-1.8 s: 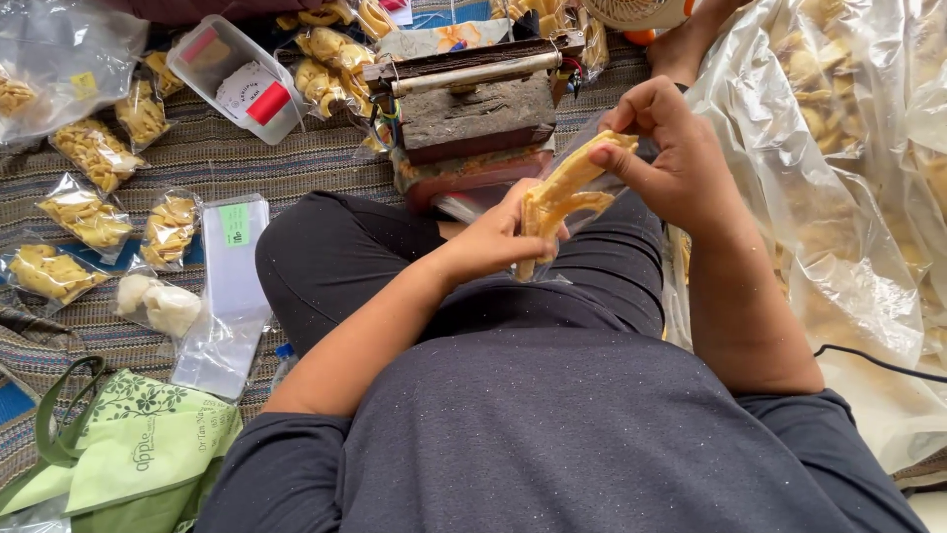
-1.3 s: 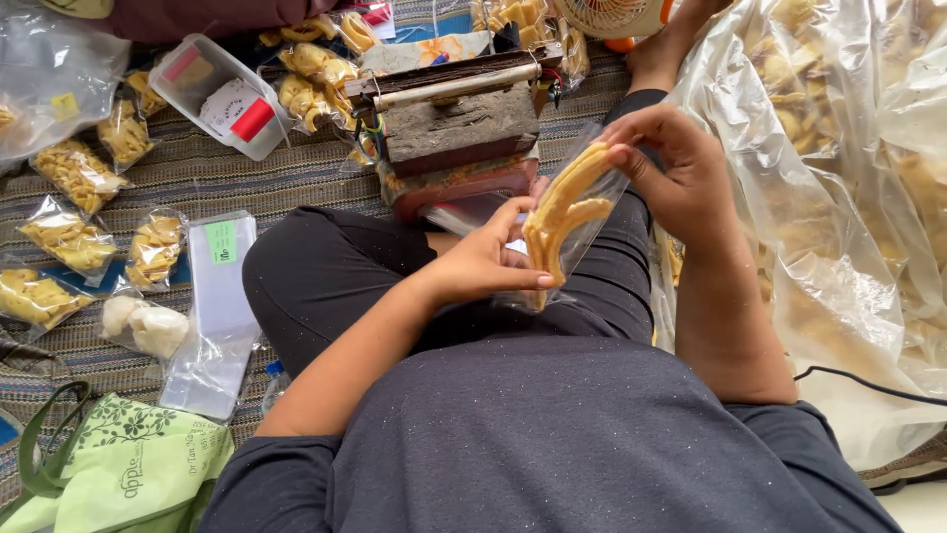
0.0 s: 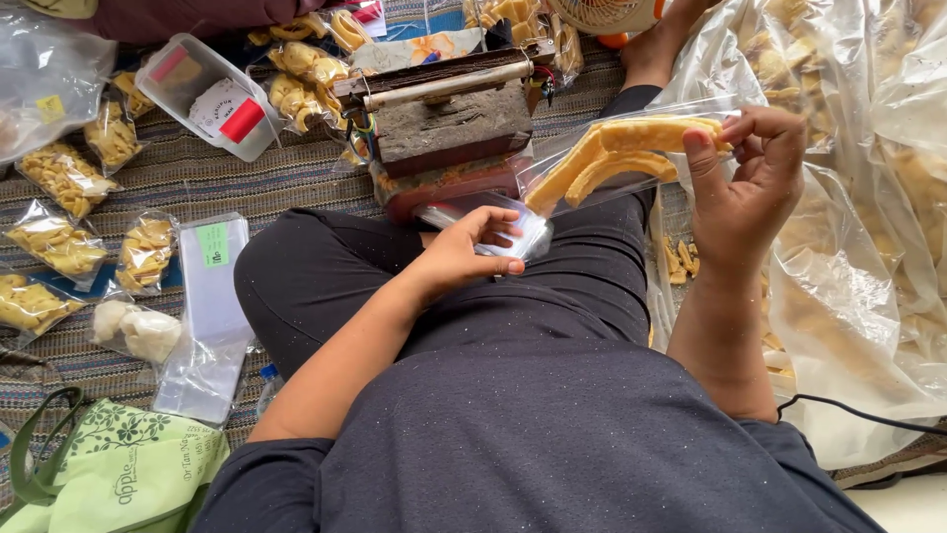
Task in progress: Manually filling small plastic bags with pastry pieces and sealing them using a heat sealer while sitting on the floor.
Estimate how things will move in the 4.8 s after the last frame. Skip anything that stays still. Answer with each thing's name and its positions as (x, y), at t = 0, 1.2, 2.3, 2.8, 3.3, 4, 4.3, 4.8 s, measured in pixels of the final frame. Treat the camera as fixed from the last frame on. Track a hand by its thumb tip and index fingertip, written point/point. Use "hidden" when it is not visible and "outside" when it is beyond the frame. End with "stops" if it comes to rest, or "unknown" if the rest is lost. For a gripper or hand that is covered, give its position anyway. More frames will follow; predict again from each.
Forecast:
small clear plastic bag of pastry: (621, 155) (660, 190) (531, 199) (526, 218) (537, 199) (505, 224) (500, 232) (497, 238)
left hand: (521, 273)/(518, 220) (250, 346)/(194, 351) (505, 245)/(510, 194) (514, 243)/(516, 216) (508, 246)/(507, 193) (516, 255)/(517, 205) (516, 256)/(504, 181) (465, 243)/(455, 202)
right hand: (690, 132)/(733, 135) (715, 163)/(763, 167) (594, 136)/(626, 96) (589, 173)/(592, 161) (625, 118)/(608, 130) (531, 279)/(544, 203) (579, 192)/(584, 183) (537, 249)/(548, 237)

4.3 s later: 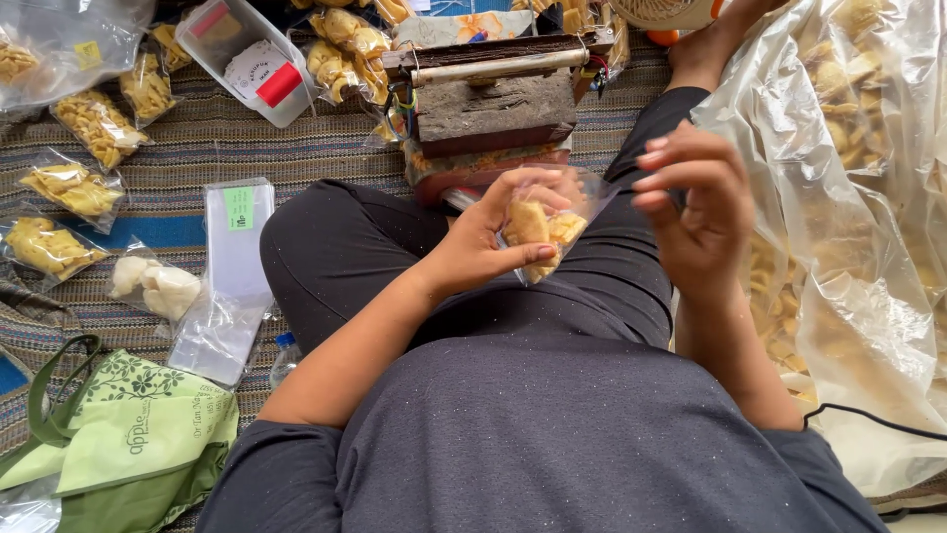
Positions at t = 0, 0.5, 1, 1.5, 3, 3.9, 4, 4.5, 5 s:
small clear plastic bag of pastry: (547, 225) (542, 231) (555, 268) (517, 253) (546, 240) (528, 206) (528, 209) (510, 154) (508, 152)
left hand: (559, 250)/(556, 173) (510, 233)/(504, 190) (522, 262)/(520, 257) (480, 226)/(477, 231) (509, 221)/(501, 223) (501, 188)/(498, 181) (503, 174)/(500, 172) (470, 99)/(474, 101) (459, 94)/(466, 102)
right hand: (640, 192)/(644, 182) (580, 245)/(592, 234) (605, 277)/(614, 272) (639, 232)/(657, 260) (603, 230)/(623, 234) (567, 181)/(577, 181) (560, 173)/(575, 175) (551, 91)/(547, 96) (545, 82)/(543, 90)

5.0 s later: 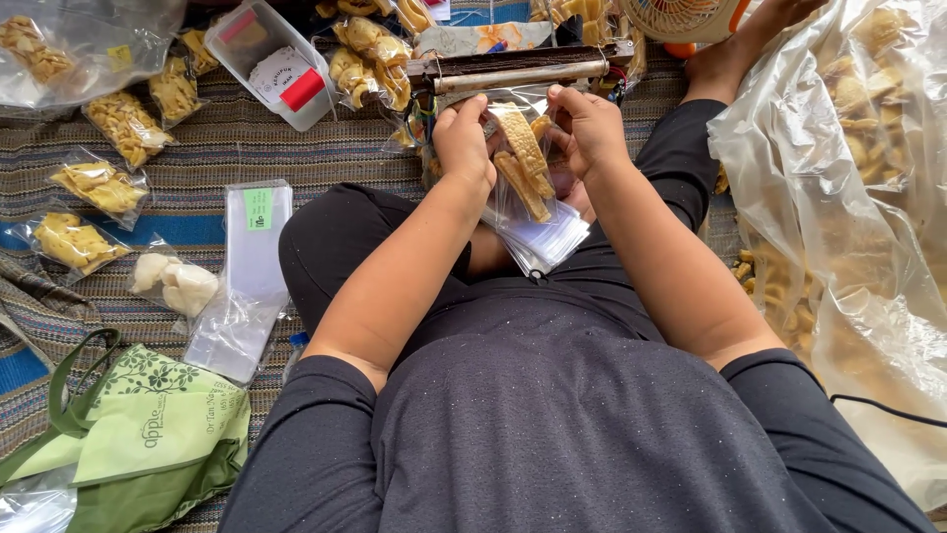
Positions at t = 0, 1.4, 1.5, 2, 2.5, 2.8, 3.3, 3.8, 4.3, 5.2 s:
small clear plastic bag of pastry: (521, 155) (518, 209) (517, 217) (489, 207) (526, 223) hidden hidden hidden hidden hidden
small clear plastic bag: hidden hidden hidden hidden hidden hidden hidden (543, 210) (509, 215) (467, 206)
left hand: (474, 98)/(480, 106) (500, 179)/(497, 184) (515, 192)/(510, 193) (444, 162)/(442, 165) (448, 214)/(477, 182) (480, 247)/(481, 226) (472, 236)/(475, 220) (478, 208)/(483, 196) (470, 207)/(472, 200) (461, 222)/(463, 198)
right hand: (559, 87)/(557, 96) (569, 186)/(578, 168) (521, 203)/(542, 152) (535, 228)/(531, 209) (571, 258)/(552, 225) (571, 163)/(566, 162) (533, 223)/(539, 219) (623, 195)/(610, 201) (721, 227)/(726, 216) (752, 327)/(797, 257)

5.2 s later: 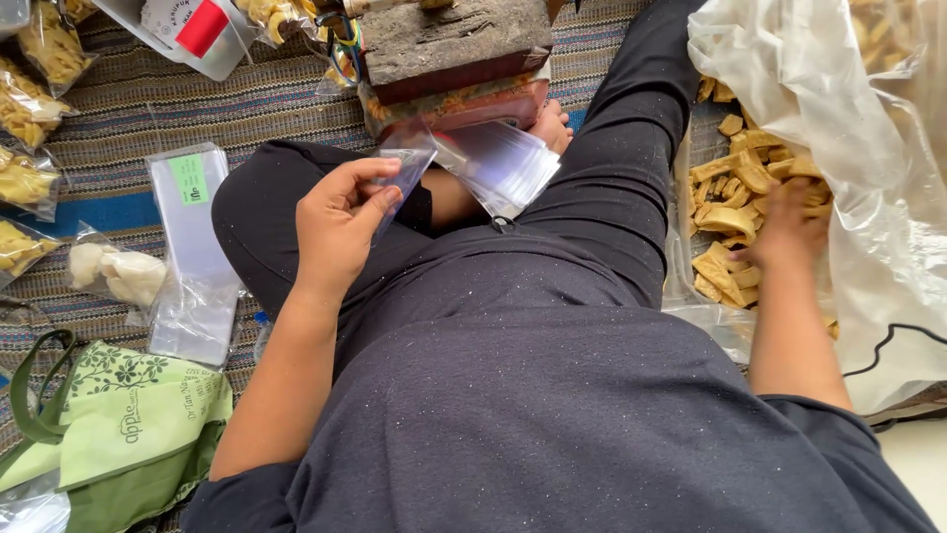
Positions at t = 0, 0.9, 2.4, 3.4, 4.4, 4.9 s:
small clear plastic bag: (400, 178) (422, 173) (562, 205) (488, 171) (474, 167) (469, 136)
handful of yellow pastry strips: hidden (775, 171) (825, 200) (552, 162) (470, 165) (469, 132)
left hand: (396, 197)/(393, 169) (432, 215)/(435, 152) (534, 239)/(589, 186) (521, 216)/(533, 143) (517, 212)/(544, 152) (414, 130)/(418, 111)
right hand: (732, 256)/(779, 177) (758, 180)/(773, 175) (797, 211)/(862, 126) (544, 169)/(584, 119) (520, 182)/(525, 166) (579, 181)/(567, 148)

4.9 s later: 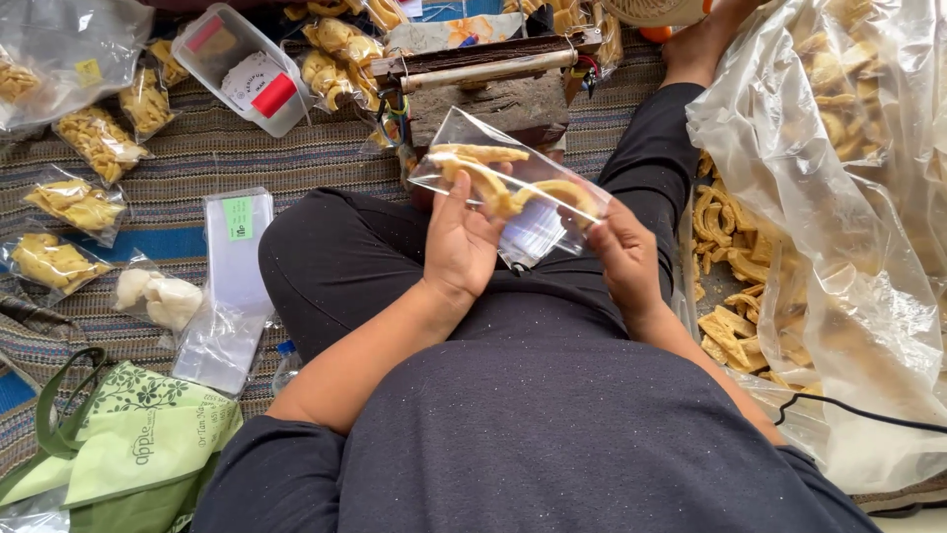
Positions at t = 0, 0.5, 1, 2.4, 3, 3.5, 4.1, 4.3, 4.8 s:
small clear plastic bag: (506, 181) (482, 181) (483, 186) (495, 176) (495, 176) (501, 172) (498, 184) (545, 192) (561, 224)
handful of yellow pastry strips: (506, 178) (485, 185) (486, 189) (498, 178) (503, 179) (509, 176) (502, 188) (545, 192) (550, 232)
left hand: (461, 172)/(465, 159) (460, 190)/(442, 168) (480, 209)/(449, 174) (498, 194)/(474, 170) (506, 197)/(487, 167) (509, 204)/(478, 162) (535, 209)/(483, 184) (552, 238)/(436, 157) (555, 287)/(560, 195)
right hand: (599, 223)/(588, 196) (556, 252)/(545, 225) (547, 237)/(541, 214) (568, 225)/(557, 222) (568, 220)/(556, 219) (575, 221)/(565, 207) (545, 235)/(546, 215) (583, 218)/(582, 200) (611, 196)/(617, 196)

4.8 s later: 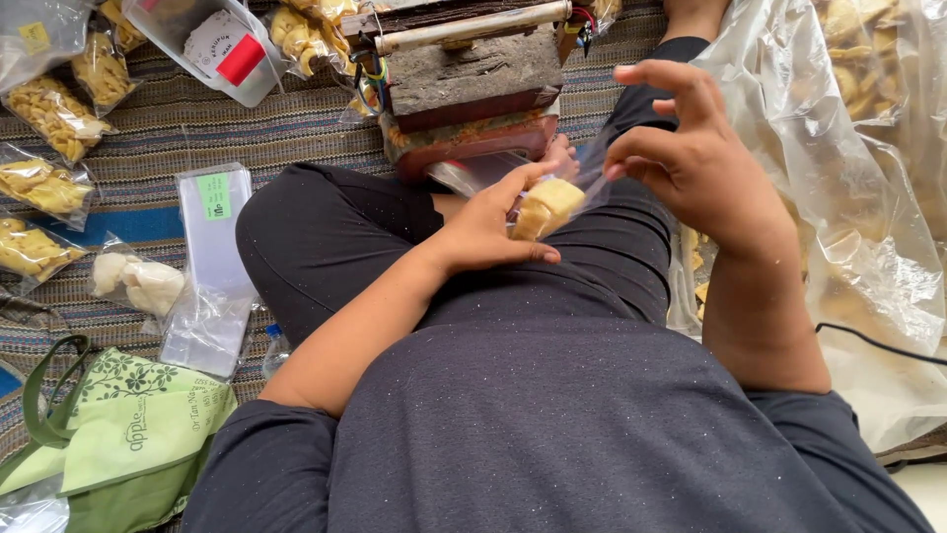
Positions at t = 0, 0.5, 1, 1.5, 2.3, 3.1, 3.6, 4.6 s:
small clear plastic bag: (556, 200) (507, 147) (534, 167) (521, 163) (557, 203) (536, 205) (545, 224) (526, 230)
handful of yellow pastry strips: (545, 209) (509, 163) (530, 188) (521, 183) (547, 208) (530, 216) (542, 231) (521, 232)
left hand: (550, 266)/(554, 168) (522, 190)/(507, 141) (531, 178)/(540, 147) (514, 169)/(521, 132) (553, 220)/(558, 186) (533, 225)/(543, 179) (532, 217)/(530, 208) (499, 203)/(497, 201)
right hand: (609, 169)/(615, 169) (772, 237)/(764, 222) (701, 229)/(717, 205) (700, 239)/(721, 224) (635, 155)/(662, 112) (573, 194)/(580, 186) (591, 221)/(598, 218) (593, 215)/(592, 218)

